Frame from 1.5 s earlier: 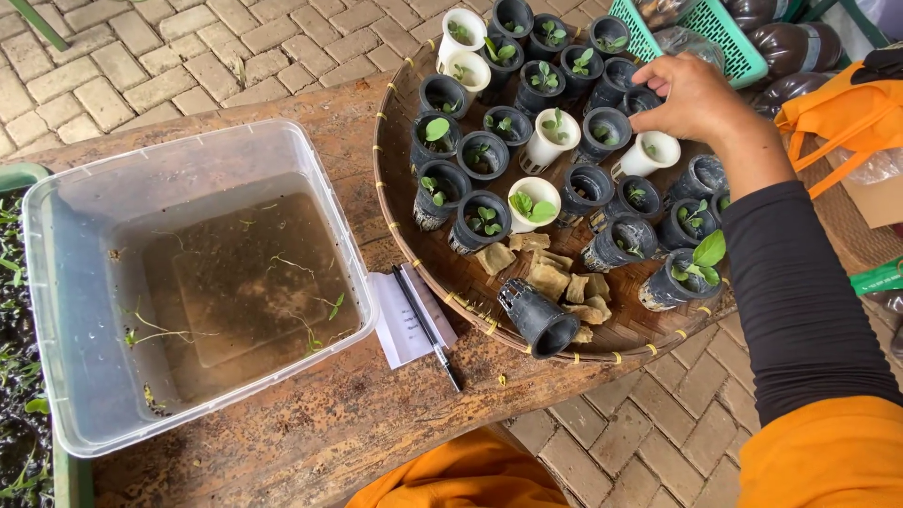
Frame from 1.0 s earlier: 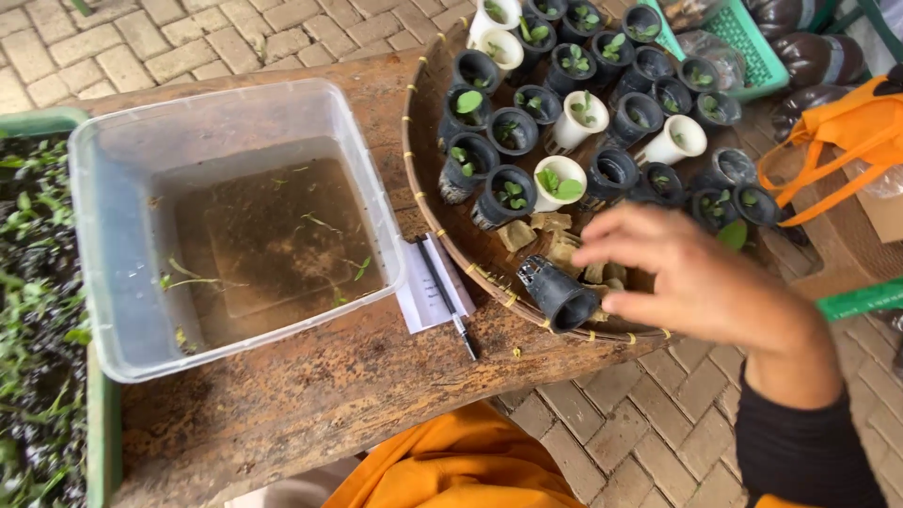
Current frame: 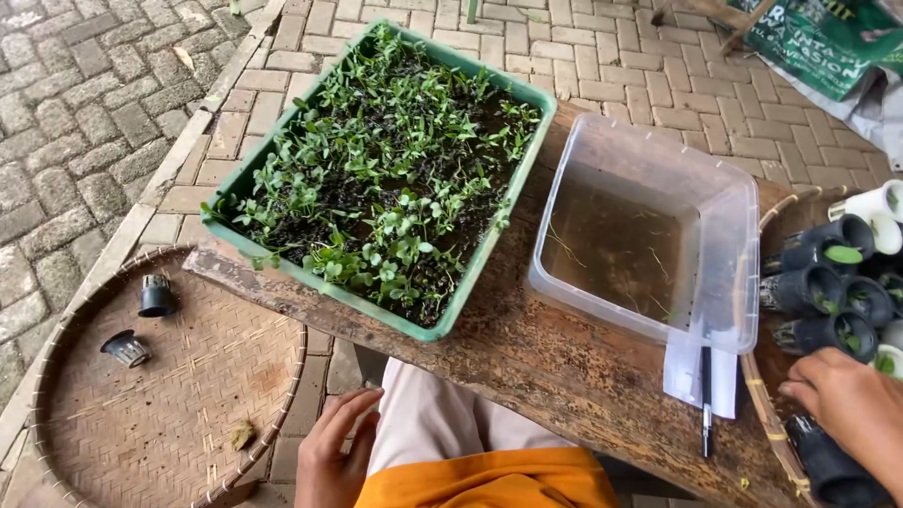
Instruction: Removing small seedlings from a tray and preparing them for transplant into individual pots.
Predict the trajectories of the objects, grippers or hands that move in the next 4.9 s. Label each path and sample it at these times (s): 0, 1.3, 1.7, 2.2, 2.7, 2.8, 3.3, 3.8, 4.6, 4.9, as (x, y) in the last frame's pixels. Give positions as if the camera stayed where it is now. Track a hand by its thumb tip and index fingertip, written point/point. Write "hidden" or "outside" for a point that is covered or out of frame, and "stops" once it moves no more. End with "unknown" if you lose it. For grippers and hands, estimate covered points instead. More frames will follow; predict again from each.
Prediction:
tan rockwool cube: hidden (708, 203) (699, 204) (676, 187) (676, 192) (675, 193) (680, 194) (680, 196) (697, 202) (684, 197)
left hand: (376, 416)/(378, 390) (689, 226)/(680, 213) (689, 210)/(673, 193) (689, 188)/(663, 195) (681, 201)/(657, 202) (678, 197)/(657, 200) (687, 205)/(661, 199) (677, 199)/(669, 191) (695, 221)/(714, 187) (683, 201)/(705, 185)
right hand: (789, 391)/(796, 379) (708, 224)/(698, 194) (701, 215)/(701, 203) (699, 213)/(696, 196) (693, 215)/(705, 196) (696, 212)/(707, 196) (700, 205)/(713, 190) (702, 206)/(709, 191) (714, 204)/(724, 198) (712, 204)/(708, 194)

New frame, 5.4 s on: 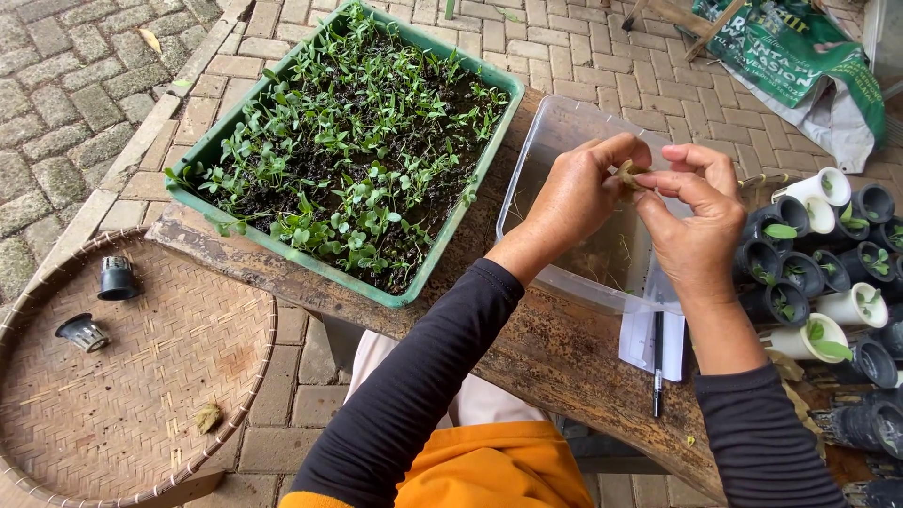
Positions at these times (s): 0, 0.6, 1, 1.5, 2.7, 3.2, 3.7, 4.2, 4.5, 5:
tan rockwool cube: (628, 175) (528, 228) (215, 309) (211, 334) (220, 341) (222, 352) (221, 356) (233, 355) (245, 353) (254, 346)
thin small sprout: hidden hidden hidden hidden hidden hidden (258, 202) (350, 109) (407, 113) (434, 121)
left hand: (625, 177)/(639, 158) (518, 234)/(523, 216) (218, 327)/(213, 318) (209, 350)/(203, 341) (217, 358)/(211, 349) (216, 373)/(211, 362) (217, 374)/(212, 365) (226, 374)/(221, 362) (240, 370)/(235, 360) (248, 365)/(244, 355)
right hand: (639, 193)/(643, 182) (555, 243)/(552, 215) (376, 235)/(359, 226) (248, 220)/(249, 217) (237, 213)/(235, 211) (248, 211)/(260, 206) (258, 200)/(262, 186) (350, 102)/(351, 89) (408, 108)/(408, 96) (439, 121)/(443, 108)

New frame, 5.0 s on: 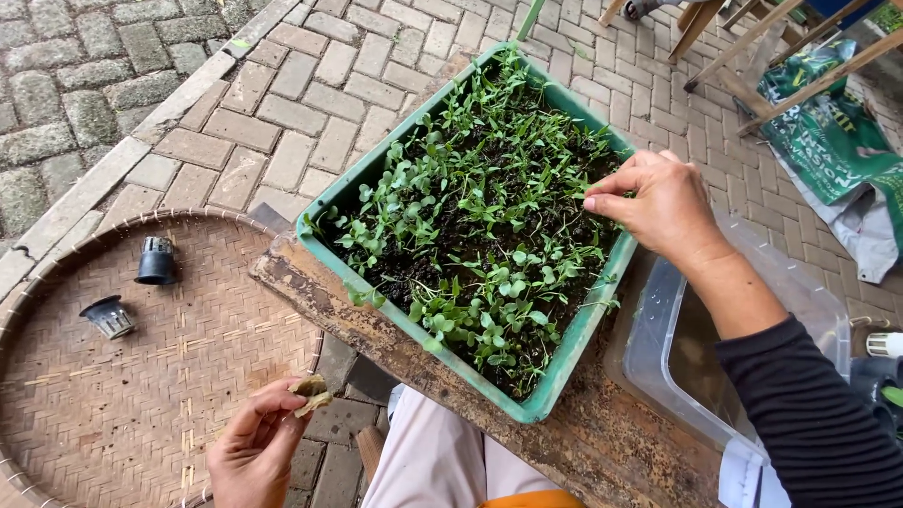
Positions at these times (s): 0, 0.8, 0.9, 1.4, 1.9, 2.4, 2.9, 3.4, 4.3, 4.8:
tan rockwool cube: (310, 394) (318, 396) (316, 398) (281, 405) (279, 403) (281, 403) (284, 397) (288, 396) (296, 394) (299, 393)
left hand: (301, 415)/(300, 404) (309, 416)/(309, 406) (304, 421)/(305, 411) (269, 427)/(271, 414) (272, 425)/(269, 413) (274, 423)/(271, 411) (276, 418)/(274, 404) (280, 415)/(278, 403) (286, 415)/(284, 403) (290, 413)/(288, 401)
right hand: (590, 205)/(596, 191) (582, 221)/(581, 208) (508, 237)/(509, 229) (403, 230)/(397, 230) (405, 244)/(379, 254) (407, 222)/(401, 221) (402, 236)/(405, 225) (437, 234)/(441, 227) (432, 230)/(412, 231) (426, 233)/(420, 230)

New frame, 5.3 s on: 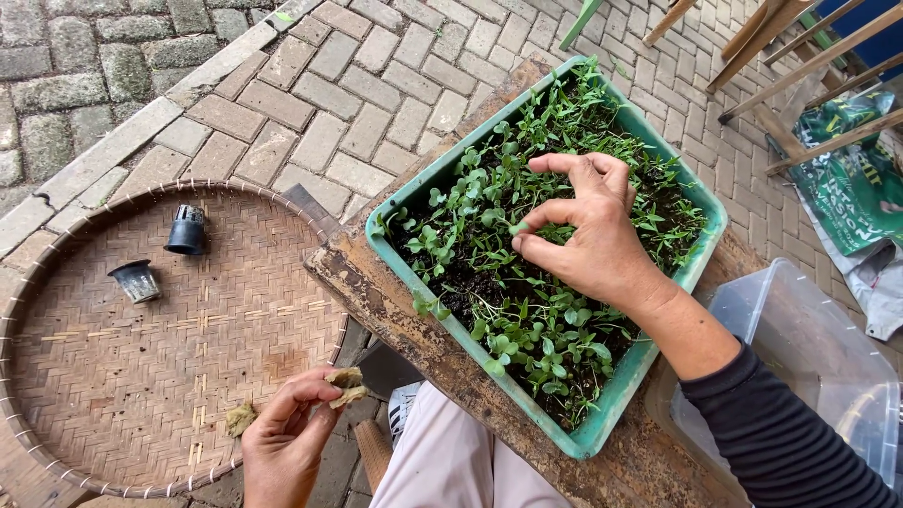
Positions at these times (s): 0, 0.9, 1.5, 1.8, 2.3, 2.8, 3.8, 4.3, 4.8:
tan rockwool cube: (346, 385) (341, 396) (366, 448) (373, 462) (361, 456) (458, 486) outside outside outside
round-leaved green seedling: (518, 230) (630, 190) (864, 348) (773, 367) (778, 379) (821, 381) outside outside outside
left hand: (334, 405)/(335, 393) (329, 415)/(329, 403) (351, 471)/(348, 461) (356, 486)/(354, 472) (347, 473)/(342, 458) (444, 505)/(444, 487) outside outside outside
right hand: (522, 245)/(527, 236) (619, 215)/(627, 206) (848, 360)/(847, 356) (778, 380)/(779, 372) (770, 394)/(775, 389) (817, 390)/(822, 391) outside outside outside

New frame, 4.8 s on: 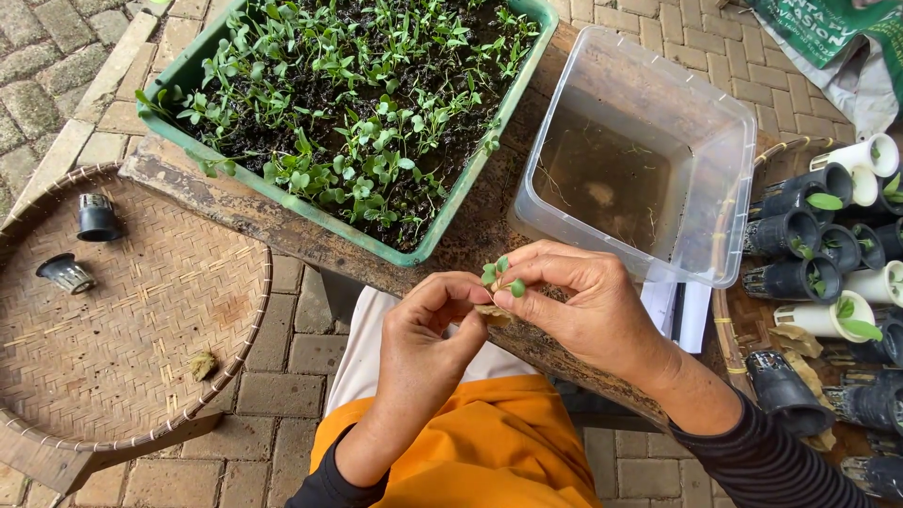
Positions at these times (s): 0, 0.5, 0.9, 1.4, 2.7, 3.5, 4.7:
tan rockwool cube: (491, 305) (551, 289) (638, 299) (714, 311) outside hidden hidden
black plastic net pot: (787, 394) (787, 394) (787, 394) (787, 394) (812, 360) (787, 389) outside
round-leaved green seedling: (499, 278) (546, 265) (631, 276) (713, 305) outside (798, 389) outside
left hand: (483, 312)/(485, 300) (544, 290)/(543, 279) (619, 309)/(612, 286) (693, 311)/(710, 286) (828, 415)/(852, 337) (766, 405)/(826, 361) (819, 410)/(862, 355)
right hand: (504, 300)/(503, 290) (575, 307)/(566, 272) (661, 312)/(674, 297) (716, 322)/(739, 290) outside (817, 401)/(818, 402) outside

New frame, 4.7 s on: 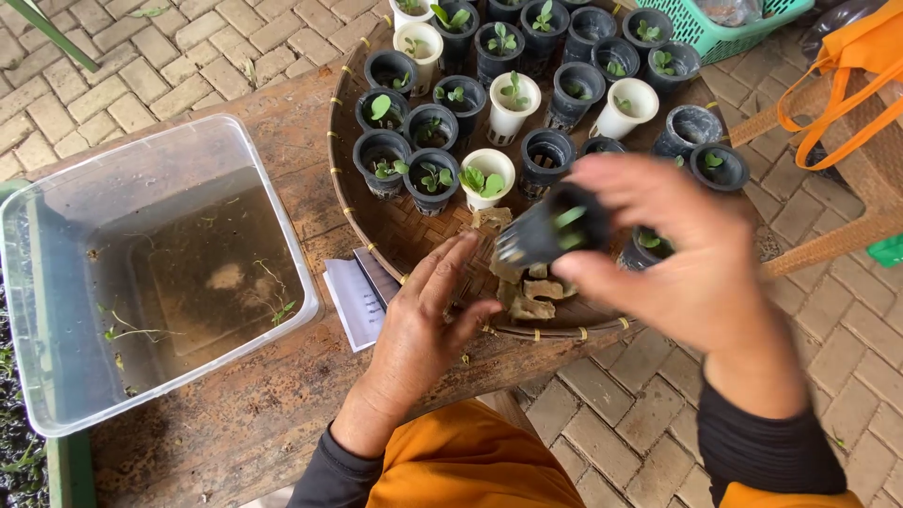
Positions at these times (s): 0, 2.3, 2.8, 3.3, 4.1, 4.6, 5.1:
tan rockwool cube: (515, 267) (515, 267) (515, 267) (515, 267) (515, 267) (559, 253) (481, 251)
left hand: (494, 306)/(471, 237) outside outside outside outside unknown

